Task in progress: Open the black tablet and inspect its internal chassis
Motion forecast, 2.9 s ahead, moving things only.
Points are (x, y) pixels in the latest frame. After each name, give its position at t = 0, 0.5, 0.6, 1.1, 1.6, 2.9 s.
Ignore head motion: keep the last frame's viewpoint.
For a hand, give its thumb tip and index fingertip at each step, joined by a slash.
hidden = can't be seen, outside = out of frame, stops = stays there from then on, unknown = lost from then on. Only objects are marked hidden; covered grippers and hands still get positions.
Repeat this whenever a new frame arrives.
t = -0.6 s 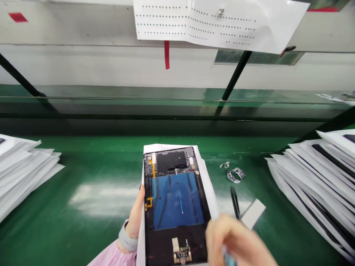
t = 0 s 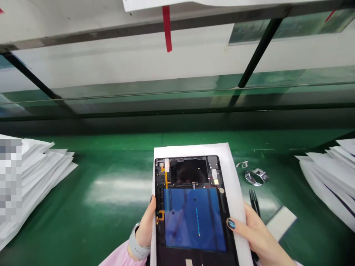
open tablet chassis with blue panel: (194, 220) (195, 220) (194, 220) (195, 216) (192, 213) (201, 219)
white foam sleeve: (236, 207) (238, 205) (236, 204) (233, 200) (233, 212) (239, 223)
right hand: (226, 215)/(215, 199) (225, 213)/(215, 198) (224, 209)/(214, 196) (225, 203)/(213, 189) (222, 199)/(207, 189) (263, 180)/(262, 170)

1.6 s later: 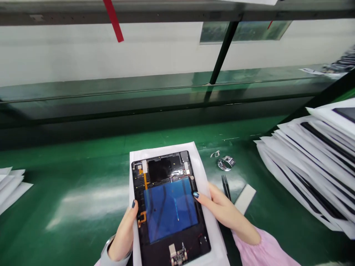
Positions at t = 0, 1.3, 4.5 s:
open tablet chassis with blue panel: (170, 209) (180, 213) hidden
white foam sleeve: (205, 199) (212, 207) hidden
black tablet back cover with logo: (346, 115) (346, 115) (144, 197)
white foam sleeve: (331, 117) (331, 117) (83, 203)
left hand: (136, 199)/(148, 198) (151, 187)/(145, 172) (114, 205)/(119, 200)
right hand: (194, 190)/(184, 183) (229, 166)/(228, 157) (193, 225)/(177, 196)

